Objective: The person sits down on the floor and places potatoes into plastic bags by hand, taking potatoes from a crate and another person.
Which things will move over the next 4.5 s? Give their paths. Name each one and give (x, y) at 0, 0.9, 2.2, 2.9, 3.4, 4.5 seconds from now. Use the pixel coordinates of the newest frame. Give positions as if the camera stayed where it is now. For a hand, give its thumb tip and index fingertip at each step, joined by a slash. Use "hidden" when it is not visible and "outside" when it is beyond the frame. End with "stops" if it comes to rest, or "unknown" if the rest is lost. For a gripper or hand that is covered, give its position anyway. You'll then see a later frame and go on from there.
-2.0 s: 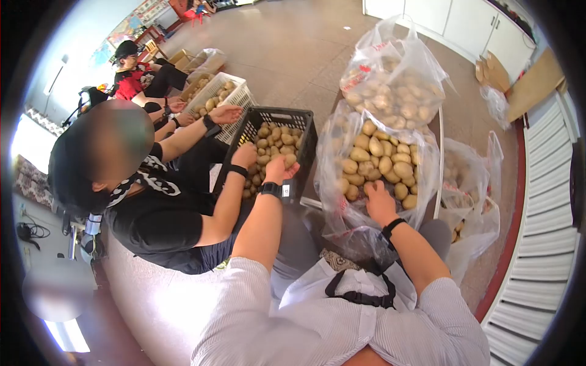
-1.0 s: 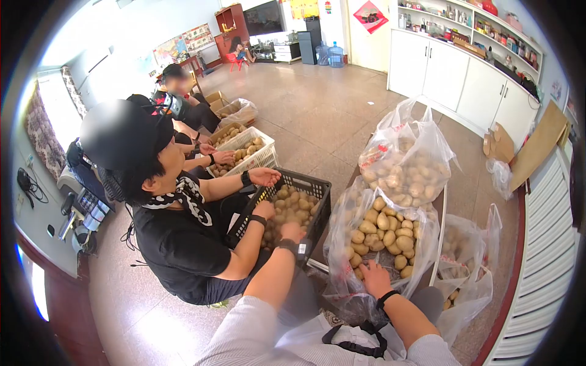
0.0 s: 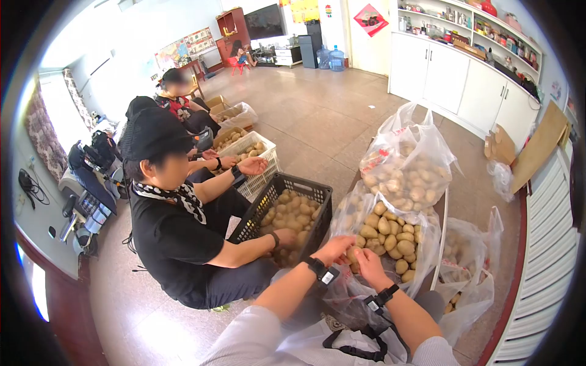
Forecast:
potato: (353, 253) (326, 229) (305, 230) hidden hidden hidden
potato: hidden hidden hidden (396, 265) (393, 266) (398, 253)
left hand: (354, 235)/(355, 241) (322, 217)/(327, 222) (303, 224)/(306, 225) (302, 225)/(306, 225) (307, 230)/(307, 232) (301, 220)/(303, 221)
right hand: (358, 250)/(357, 252) (398, 255)/(412, 246) (404, 250)/(416, 247) (391, 268)/(409, 255) (394, 261)/(412, 247) (395, 255)/(405, 245)

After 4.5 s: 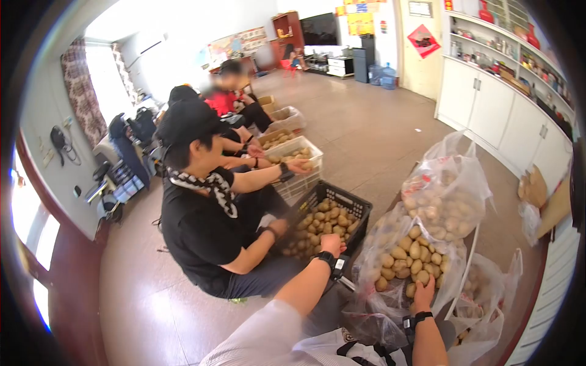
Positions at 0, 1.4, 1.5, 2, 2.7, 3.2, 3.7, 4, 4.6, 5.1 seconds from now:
potato: (422, 278) (389, 269) (388, 268) (364, 241) hidden hidden hidden hidden hidden hidden
potato: hidden hidden hidden (414, 289) (408, 292) (411, 286) (410, 286) (406, 282) (387, 273) (386, 262)
left hand: (338, 230)/(339, 231) (395, 261)/(396, 263) (393, 256)/(394, 259) (362, 231)/(366, 233) (336, 240)/(338, 240) (332, 244)/(326, 243) (334, 246)/(325, 244) (353, 232)/(354, 234) (395, 257)/(394, 268) (388, 245)/(389, 256)
right hand: (419, 280)/(430, 272) (404, 264)/(395, 277) (406, 267)/(399, 275) (413, 289)/(424, 280) (404, 297)/(410, 285) (412, 284)/(413, 276) (416, 281)/(410, 278) (414, 276)/(404, 277) (394, 263)/(386, 268) (400, 276)/(405, 272)

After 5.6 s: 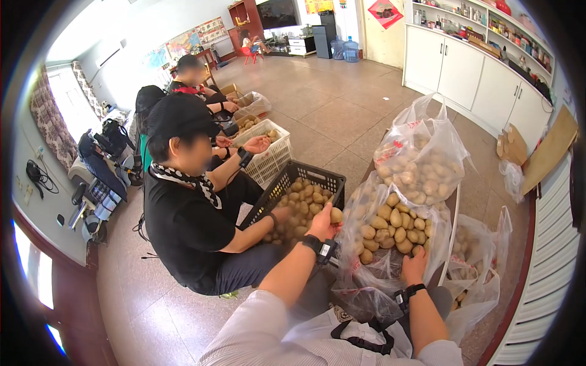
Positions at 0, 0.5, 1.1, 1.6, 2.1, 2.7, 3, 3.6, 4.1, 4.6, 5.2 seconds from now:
potato: (335, 215) (316, 219) hidden hidden hidden hidden hidden hidden hidden hidden hidden
potato: (418, 250) (418, 250) (415, 251) (413, 253) (409, 255) (403, 257) (403, 255) (376, 253) (363, 251) (327, 220) hidden
potato: hidden hidden hidden hidden hidden hidden hidden (409, 265) (409, 265) (412, 260) (416, 255)
left hand: (331, 201)/(337, 209) (315, 209)/(318, 212) (308, 224)/(303, 224) (301, 220)/(299, 222) (310, 220)/(307, 222) (323, 207)/(321, 209) (332, 209)/(331, 211) (372, 241)/(372, 240) (369, 240)/(371, 243) (323, 210)/(328, 212) (309, 228)/(303, 228)
right hand: (407, 255)/(421, 244) (407, 259)/(420, 244) (407, 258)/(416, 245) (405, 260)/(418, 247) (406, 260)/(416, 249) (403, 260)/(407, 250) (401, 259)/(407, 250) (383, 250)/(382, 247) (383, 255)/(385, 254) (400, 265)/(410, 252) (411, 253)/(416, 247)

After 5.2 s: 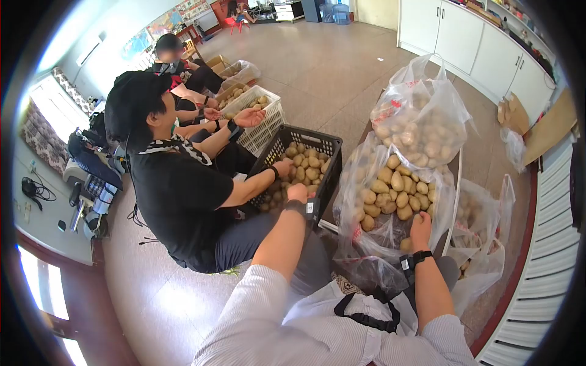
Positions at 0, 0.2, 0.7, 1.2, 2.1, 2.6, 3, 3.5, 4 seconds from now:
potato: (422, 217) (414, 219) (395, 210) (370, 200) (328, 173) hidden hidden hidden hidden
potato: (407, 244) (407, 244) (407, 244) (407, 244) (403, 236) (401, 232) (399, 235) (396, 220) (377, 194)
left hand: (309, 192)/(302, 192) (310, 193)/(300, 191) (324, 170)/(326, 171) (372, 184)/(375, 198) (331, 174)/(331, 168) (309, 174)/(313, 176) (313, 186)/(308, 189) (329, 166)/(330, 167) (371, 185)/(372, 190)
right hand: (416, 216)/(422, 210) (417, 213)/(416, 210) (394, 210)/(394, 204) (376, 194)/(372, 198) (402, 237)/(416, 219) (401, 234)/(409, 217) (396, 240)/(407, 225) (399, 213)/(399, 214) (382, 198)/(381, 187)

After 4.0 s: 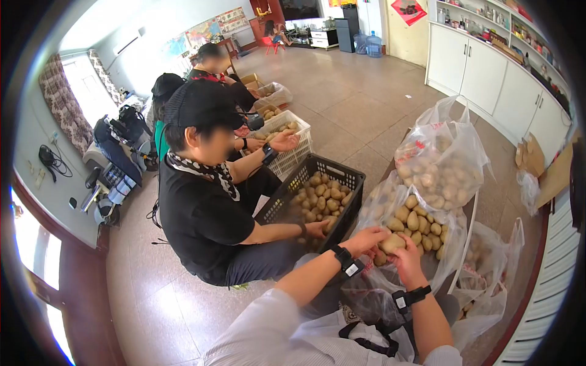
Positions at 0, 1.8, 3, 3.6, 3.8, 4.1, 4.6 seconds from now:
potato: (392, 242) (332, 214) hidden hidden hidden hidden hidden
left hand: (388, 231)/(388, 234) (332, 207)/(329, 206) (427, 229)/(429, 221) (358, 195)/(361, 197) (355, 198)/(358, 199) (357, 200)/(359, 202) (360, 204)/(361, 208)
right hand: (396, 244)/(397, 232) (458, 208)/(443, 205) (437, 210)/(432, 206) (402, 253)/(410, 241) (393, 251)/(398, 236) (374, 253)/(376, 237) (362, 260)/(366, 243)

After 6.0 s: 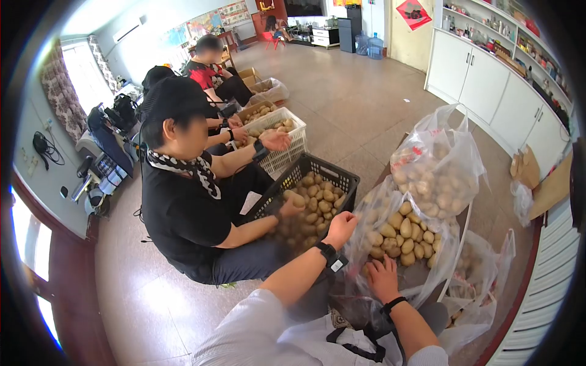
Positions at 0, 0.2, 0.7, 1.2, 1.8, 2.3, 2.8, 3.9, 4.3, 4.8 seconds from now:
potato: (369, 268) (370, 269) (386, 255) (367, 238) (330, 216) hidden hidden hidden hidden hidden
potato: hidden hidden hidden hidden hidden (390, 263) (389, 266) (370, 240) (343, 220) hidden
left hand: (356, 216)/(355, 217) (356, 216)/(355, 217) (363, 219)/(363, 222) (371, 220)/(372, 226) (328, 202)/(331, 206) (327, 219)/(319, 216) (336, 208)/(337, 208) (369, 225)/(370, 229) (341, 209)/(344, 212) (324, 225)/(322, 225)
right hand: (372, 272)/(372, 262) (369, 275)/(368, 263) (381, 255)/(390, 247) (367, 243)/(375, 231) (378, 274)/(385, 257) (384, 277)/(391, 257) (398, 263)/(405, 259) (375, 254)/(380, 241) (380, 276)/(384, 261) (386, 269)/(394, 258)

